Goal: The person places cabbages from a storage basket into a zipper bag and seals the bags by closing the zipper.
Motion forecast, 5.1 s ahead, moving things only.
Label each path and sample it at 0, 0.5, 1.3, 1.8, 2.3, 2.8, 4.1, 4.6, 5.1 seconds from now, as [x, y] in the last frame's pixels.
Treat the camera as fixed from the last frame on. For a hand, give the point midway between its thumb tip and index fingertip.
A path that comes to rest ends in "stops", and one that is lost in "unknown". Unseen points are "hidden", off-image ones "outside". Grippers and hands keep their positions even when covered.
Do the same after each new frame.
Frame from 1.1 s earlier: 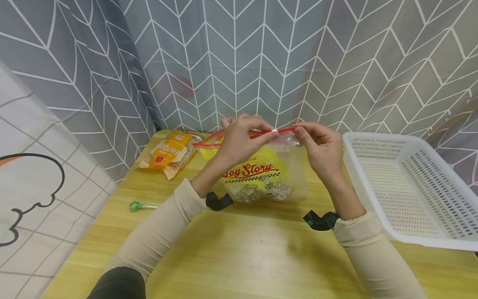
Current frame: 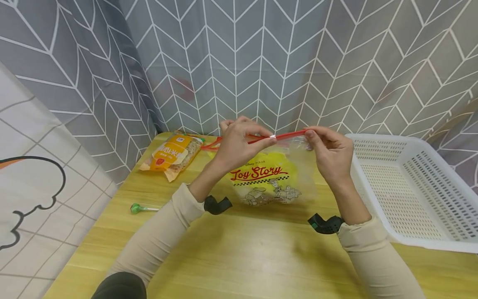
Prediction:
Toy Story zipper bag with cabbages: [261, 170] [264, 170] [269, 171] [273, 171] [277, 171] stops
left hand: [273, 140] [271, 140] [268, 142] [263, 142] [255, 145] [244, 144] [230, 137] [228, 139] [226, 140]
right hand: [305, 131] [308, 130] [314, 129] [319, 128] [327, 129] [334, 127] [321, 153] [316, 163] [305, 167]

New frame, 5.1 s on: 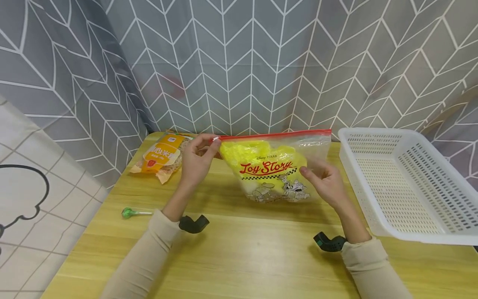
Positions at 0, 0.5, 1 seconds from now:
Toy Story zipper bag with cabbages: [272, 168] [264, 199] [263, 216]
left hand: [217, 139] [219, 146] [222, 165]
right hand: [300, 165] [287, 178] [288, 197]

